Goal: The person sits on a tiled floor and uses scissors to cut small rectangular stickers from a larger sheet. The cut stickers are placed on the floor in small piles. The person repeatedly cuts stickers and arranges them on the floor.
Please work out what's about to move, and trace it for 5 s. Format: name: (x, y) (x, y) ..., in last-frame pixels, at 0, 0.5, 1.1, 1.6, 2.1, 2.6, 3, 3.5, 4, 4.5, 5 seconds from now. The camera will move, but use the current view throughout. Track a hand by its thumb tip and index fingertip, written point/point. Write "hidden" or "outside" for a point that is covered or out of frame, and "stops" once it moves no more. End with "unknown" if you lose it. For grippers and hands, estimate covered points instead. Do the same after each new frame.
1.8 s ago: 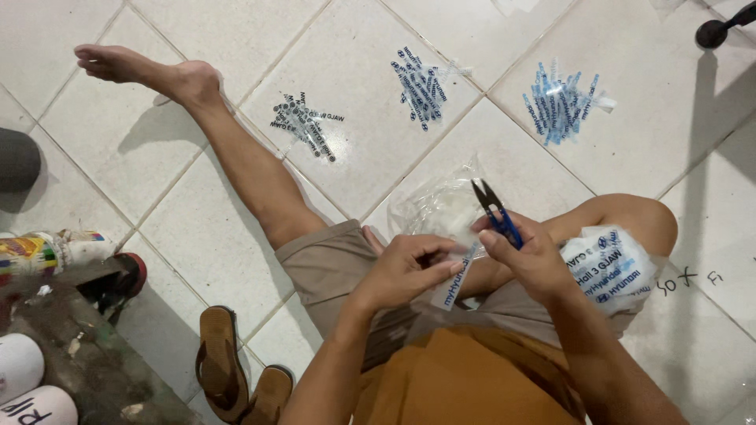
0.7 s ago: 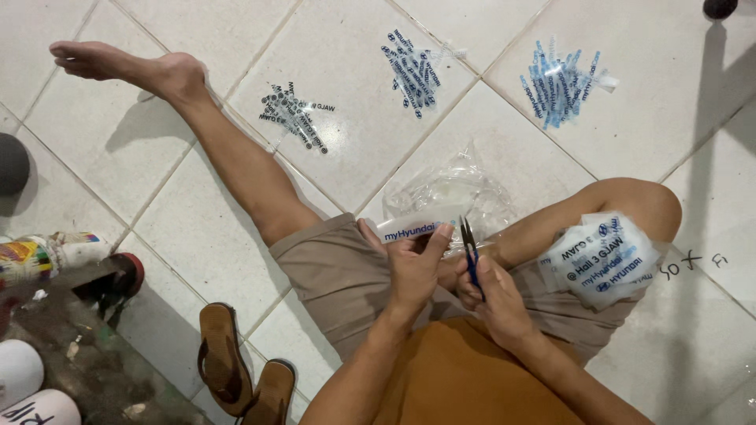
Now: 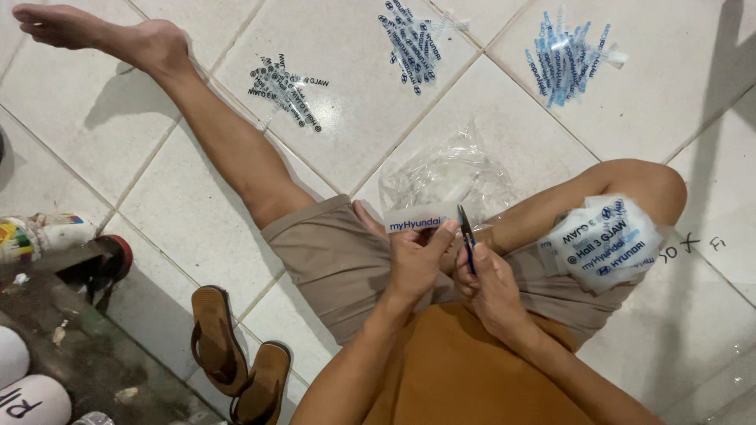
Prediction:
blue-handled thread snips: (468, 236) (469, 251) (466, 257) (460, 255) (458, 255) (449, 249) (448, 230) (505, 204) (642, 56) (717, 252) (696, 243)
myHyundai sticker strip: (421, 222) (423, 226) (434, 237) (437, 243) (444, 255) (449, 256) (444, 246) (462, 203) (603, 52) stops
left hand: (454, 221)/(454, 224) (440, 244)/(440, 249) (452, 263)/(446, 267) (455, 270)/(453, 269) (459, 287)/(458, 284) (456, 289)/(455, 287) (453, 273)/(450, 273) (469, 239)/(468, 230) (448, 239)/(450, 234) (566, 251)/(565, 226) (592, 270)/(610, 229)
right hand: (480, 243)/(458, 262) (487, 252)/(473, 280) (481, 261)/(471, 288) (473, 262)/(466, 292) (467, 263)/(461, 283) (454, 249)/(442, 271) (454, 229)/(445, 253) (492, 210)/(495, 221) (625, 66)/(628, 82) (689, 248)/(684, 240) (655, 241)/(666, 241)

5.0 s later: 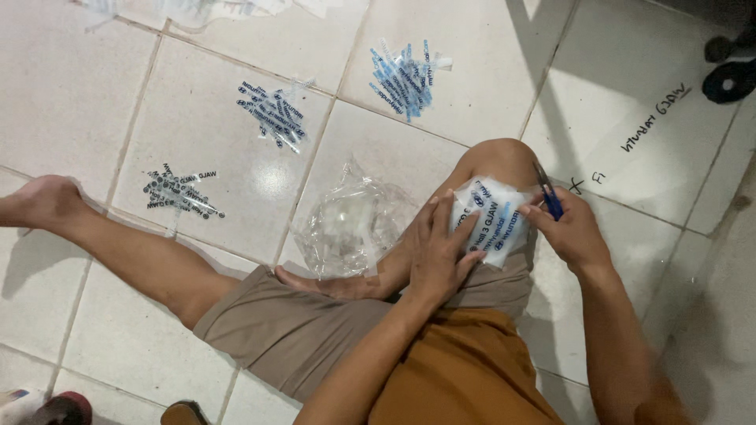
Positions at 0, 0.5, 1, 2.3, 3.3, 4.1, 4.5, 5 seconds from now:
blue-handled thread snips: (549, 195) (554, 203) (412, 248) (380, 270) (375, 279) (360, 274) (359, 250) (374, 241)
three-line Hyundai sticker sheet: (493, 228) (491, 242) (347, 260) (341, 296) (335, 299) (330, 296) (333, 297) (333, 256)
left hand: (481, 251)/(477, 212) (502, 270)/(471, 211) (364, 252)/(363, 274) (356, 294)/(351, 302) (346, 301)/(347, 306) (342, 297)/(343, 298) (344, 298)/(346, 300) (319, 267)/(322, 256)
right hand: (519, 206)/(530, 202) (517, 216)/(519, 215) (419, 234)/(414, 272) (389, 270)/(391, 298) (380, 276)/(382, 299) (365, 270)/(370, 293) (347, 263)/(351, 263) (356, 253)/(364, 262)

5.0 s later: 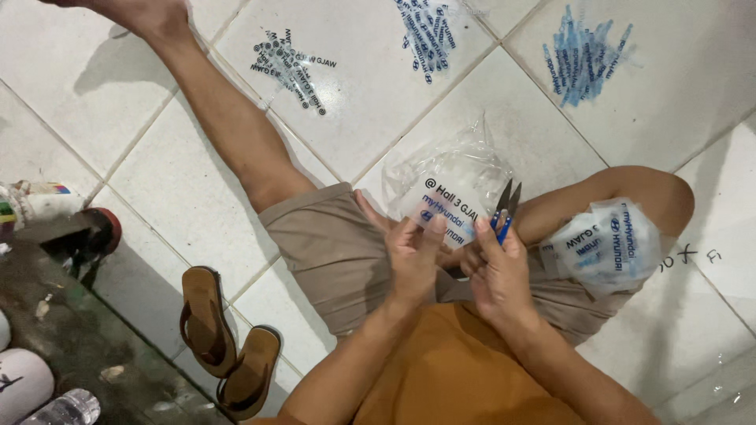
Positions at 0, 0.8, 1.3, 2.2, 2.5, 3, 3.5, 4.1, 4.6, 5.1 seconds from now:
blue-handled thread snips: (503, 215) (493, 254) (488, 256) (471, 253) (481, 221) (484, 206) (479, 248) (478, 249) (476, 244) (473, 234)
three-line Hyundai sticker sheet: (449, 209) (439, 270) (436, 273) (442, 279) (443, 258) (445, 229) (433, 208) (438, 216) (443, 221) (449, 230)
left hand: (445, 215)/(445, 204) (461, 258)/(442, 284) (460, 265)/(427, 280) (463, 274)/(455, 282) (456, 244)/(449, 257) (454, 247)/(432, 261) (449, 220)/(433, 249) (446, 228)/(439, 249) (463, 234)/(457, 245) (465, 246)/(461, 251)
right hand: (477, 218)/(481, 230) (509, 247)/(496, 283) (500, 251)/(500, 290) (483, 246)/(507, 287) (482, 225)/(487, 257) (486, 219)/(473, 221) (493, 243)/(465, 266) (489, 246)/(470, 266) (488, 242)/(468, 265) (482, 234)/(464, 255)

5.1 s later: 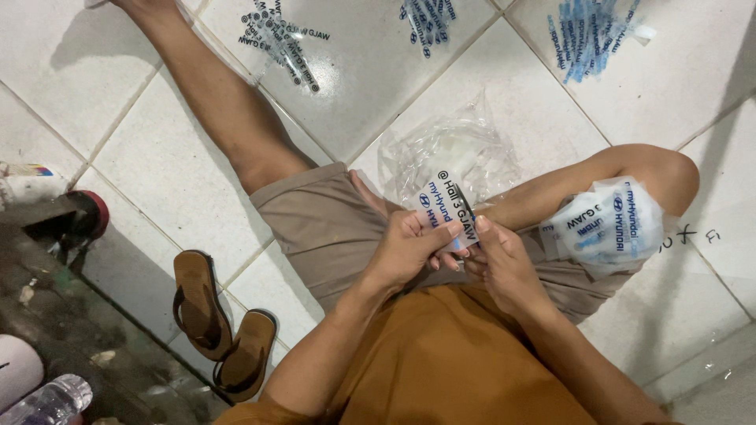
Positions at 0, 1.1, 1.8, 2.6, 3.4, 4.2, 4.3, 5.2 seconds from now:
blue-handled thread snips: (470, 215) (468, 184) (452, 230) (436, 222) (425, 216) (390, 190) (374, 178) (252, 44)
three-line Hyundai sticker sheet: (445, 210) (440, 209) (400, 184) (399, 190) (396, 200) (374, 195) (362, 185) (237, 62)
left hand: (462, 227)/(458, 232) (456, 220)/(446, 234) (405, 201)/(405, 212) (408, 214)/(408, 224) (404, 222)/(403, 229) (388, 218)/(388, 227) (374, 208)/(374, 219) (253, 74)/(258, 84)
right hand: (480, 214)/(461, 237) (467, 192)/(456, 207) (468, 227)/(450, 251) (452, 222)/(435, 245) (438, 218)/(426, 247) (402, 189)/(402, 222) (383, 176)/(385, 209) (248, 50)/(263, 69)

